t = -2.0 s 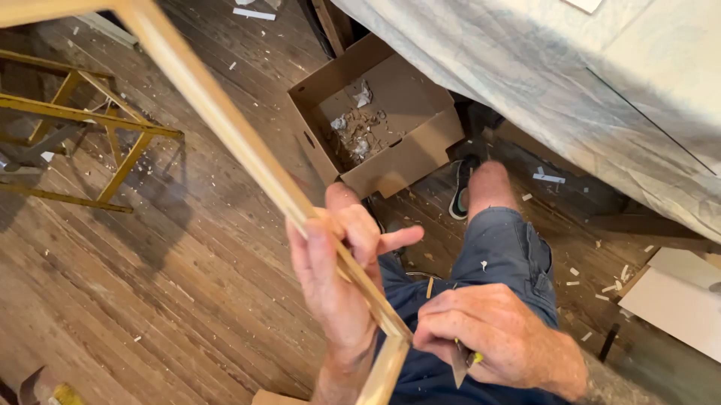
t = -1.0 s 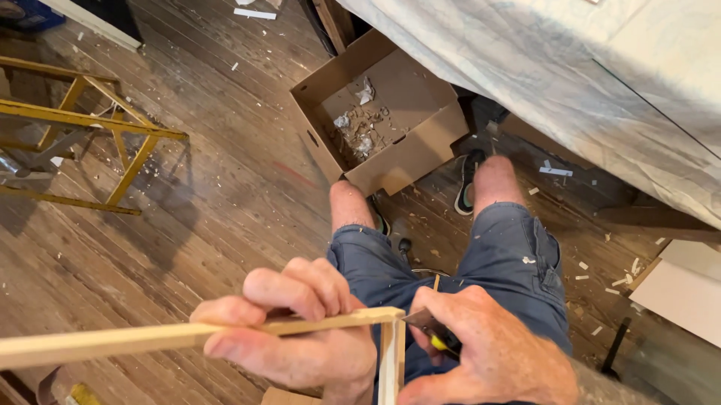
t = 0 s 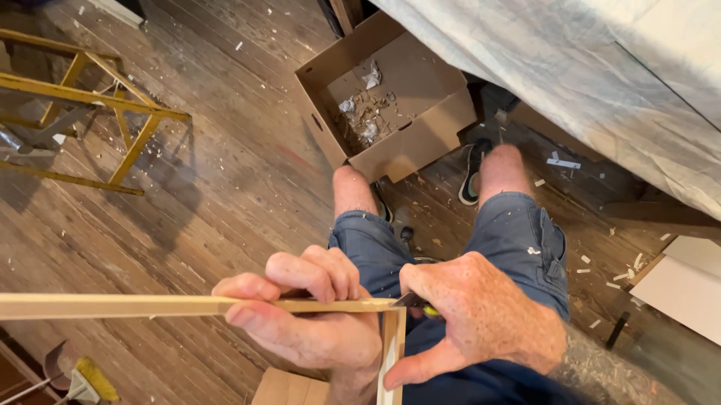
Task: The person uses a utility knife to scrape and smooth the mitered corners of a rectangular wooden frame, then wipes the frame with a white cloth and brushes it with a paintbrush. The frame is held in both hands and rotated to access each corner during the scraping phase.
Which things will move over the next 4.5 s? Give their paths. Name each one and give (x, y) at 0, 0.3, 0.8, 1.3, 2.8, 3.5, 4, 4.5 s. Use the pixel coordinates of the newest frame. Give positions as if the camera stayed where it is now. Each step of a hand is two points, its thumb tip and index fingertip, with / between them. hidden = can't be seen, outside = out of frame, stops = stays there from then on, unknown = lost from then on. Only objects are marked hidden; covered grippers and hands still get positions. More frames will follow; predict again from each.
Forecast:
rectangular wooden frame: (191, 305) (194, 310) (178, 302) (181, 307) (207, 295) (191, 296) (196, 294) (198, 304)
black and yellow utility knife: (421, 305) (421, 312) (446, 298) (405, 307) (416, 316) (411, 304) (415, 312) (417, 319)
left hand: (230, 314)/(271, 289) (231, 319)/(269, 291) (262, 303)/(296, 287) (209, 322)/(269, 296) (303, 308)/(348, 313) (299, 306)/(346, 313) (309, 310)/(352, 319) (311, 322)/(356, 322)
right hand: (390, 388)/(423, 307) (390, 386)/(424, 315) (452, 306)/(440, 305) (411, 306)/(416, 311) (421, 315)/(432, 322) (421, 301)/(431, 318) (424, 312)/(434, 325) (428, 315)/(436, 325)

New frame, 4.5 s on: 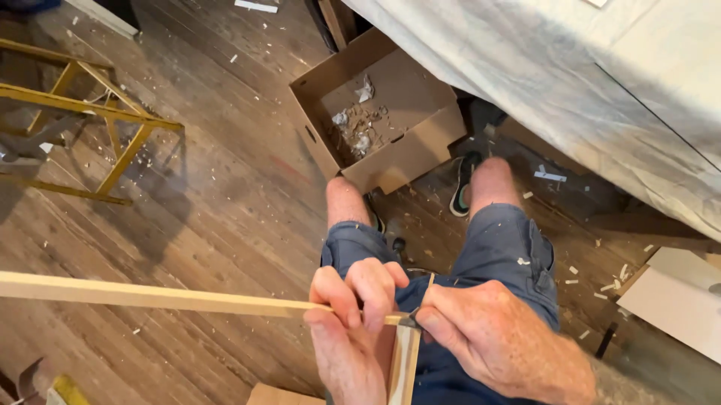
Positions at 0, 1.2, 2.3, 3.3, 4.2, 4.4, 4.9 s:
black and yellow utility knife: (411, 321) (421, 326) (412, 319) (421, 331) (416, 343) (413, 361) (410, 356)
right hand: (421, 317)/(429, 328) (435, 324)/(441, 342) (425, 317)/(435, 327) (433, 332)/(437, 349) (431, 340)/(438, 356) (422, 353)/(443, 363) (418, 349)/(430, 363)

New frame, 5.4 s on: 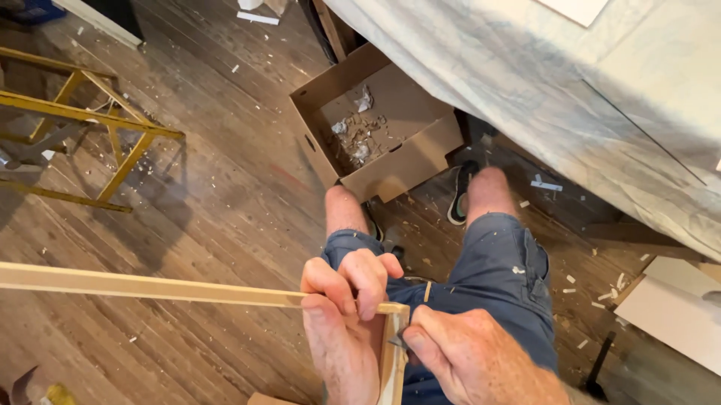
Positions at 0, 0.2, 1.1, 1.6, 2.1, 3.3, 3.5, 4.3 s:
rectangular wooden frame: (197, 290) (194, 270) (186, 227) (194, 214) (205, 203) (206, 133) (219, 205) (216, 177)
black and yellow utility knife: (401, 342) (407, 338) (402, 329) (407, 339) (414, 336) (482, 316) (522, 284) (475, 290)
left hand: (308, 302)/(348, 314) (315, 291)/(354, 303) (310, 242)/(348, 256) (321, 236)/(358, 248) (340, 229)/(373, 250) (318, 202)/(371, 215) (342, 208)/(389, 232) (264, 322)/(284, 295)
right hand: (411, 338)/(425, 350) (418, 335)/(419, 351) (409, 325)/(422, 341) (416, 337)/(428, 352) (422, 335)/(433, 350) (477, 315)/(468, 335) (485, 279)/(484, 292) (425, 237)/(412, 203)

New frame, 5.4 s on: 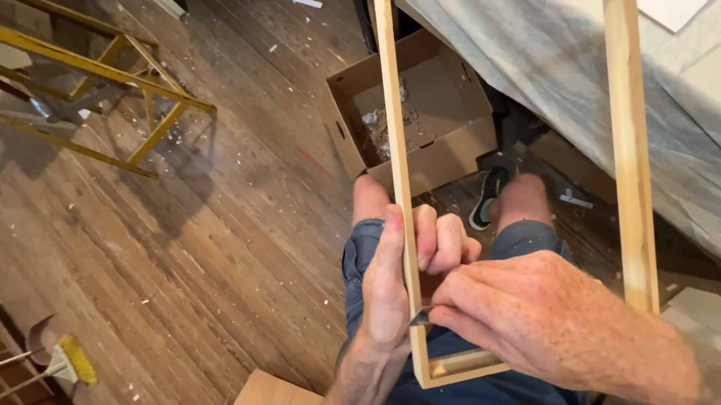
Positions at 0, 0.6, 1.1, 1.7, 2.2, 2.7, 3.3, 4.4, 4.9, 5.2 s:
rectangular wooden frame: (518, 180) (518, 192) (527, 206) (536, 219) (528, 211) (491, 197) (446, 148) (359, 135) (453, 283) (465, 273)
black and yellow utility knife: (425, 316) (411, 316) (415, 320) (420, 333) (435, 336) (475, 355) (506, 281) (452, 358) (496, 380) (455, 360)
left hand: (392, 211)/(417, 267) (404, 210)/(425, 266) (418, 214)/(434, 269) (427, 221)/(442, 275) (417, 218)/(435, 271) (415, 208)/(435, 263) (335, 194)/(364, 241) (318, 298)/(368, 306) (378, 289)/(327, 288) (379, 263)/(343, 280)
right hand: (437, 326)/(444, 315) (423, 317)/(443, 321) (428, 321)/(449, 329) (434, 334)/(457, 335) (446, 339)/(444, 331) (447, 353)/(435, 348) (453, 294)/(449, 243) (426, 339)/(422, 340) (429, 370)/(418, 336) (404, 345)/(402, 336)

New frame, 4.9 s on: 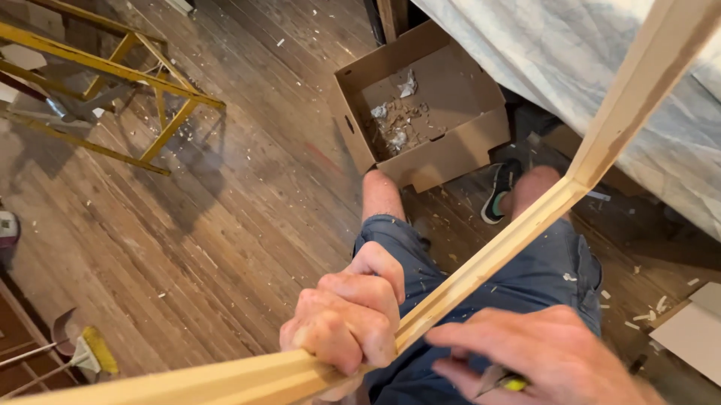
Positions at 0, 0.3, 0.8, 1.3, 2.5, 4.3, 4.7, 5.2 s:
rectangular wooden frame: (462, 281) (474, 271) (326, 143) (308, 156) (337, 159) (342, 234) (256, 111) (402, 150)
black and yellow utility knife: (507, 381) (465, 360) (561, 315) (553, 360) (539, 292) (635, 242) (485, 321) (550, 351)
left hand: (385, 288)/(333, 287) (385, 261)/(350, 278) (256, 251)/(326, 273) (260, 243)/(320, 267) (309, 188)/(375, 188) (433, 350)/(440, 331) (283, 304)/(359, 253) (302, 222)/(345, 258)
right hand: (438, 369)/(426, 335) (413, 344)/(410, 334) (487, 297)/(481, 281) (475, 334)/(465, 316) (483, 253)/(468, 221) (543, 234)/(531, 177) (449, 269)/(445, 255) (555, 347)/(531, 349)

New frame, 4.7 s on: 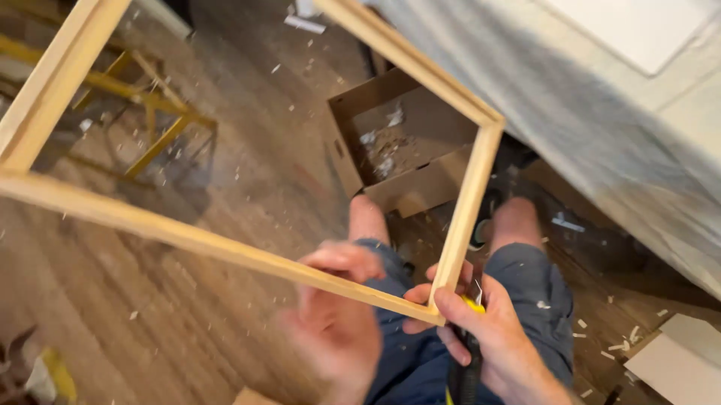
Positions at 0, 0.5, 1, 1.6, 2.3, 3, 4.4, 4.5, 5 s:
rectangular wooden frame: (259, 135) (395, 178) (459, 212) (466, 216) (461, 214) (472, 221) (495, 221) (491, 221) (497, 227)
black and yellow utility knife: (467, 343) (530, 377) (417, 343) (420, 347) (422, 344) (399, 349) (400, 376) (401, 379) (404, 388)
left hand: (279, 316)/(352, 271) (300, 240)/(338, 275) (358, 237)/(386, 295) (371, 230)/(385, 269) (368, 230)/(379, 261) (380, 231)/(387, 259) (396, 229)/(390, 259) (394, 230)/(391, 262) (399, 222)/(392, 252)
right hand: (435, 292)/(431, 278) (535, 373)/(512, 375) (432, 344)/(403, 331) outside/(417, 342) (420, 355)/(413, 335) (415, 356)/(429, 344) (418, 374)/(437, 373) (422, 372)/(445, 375) (429, 377)/(441, 373)

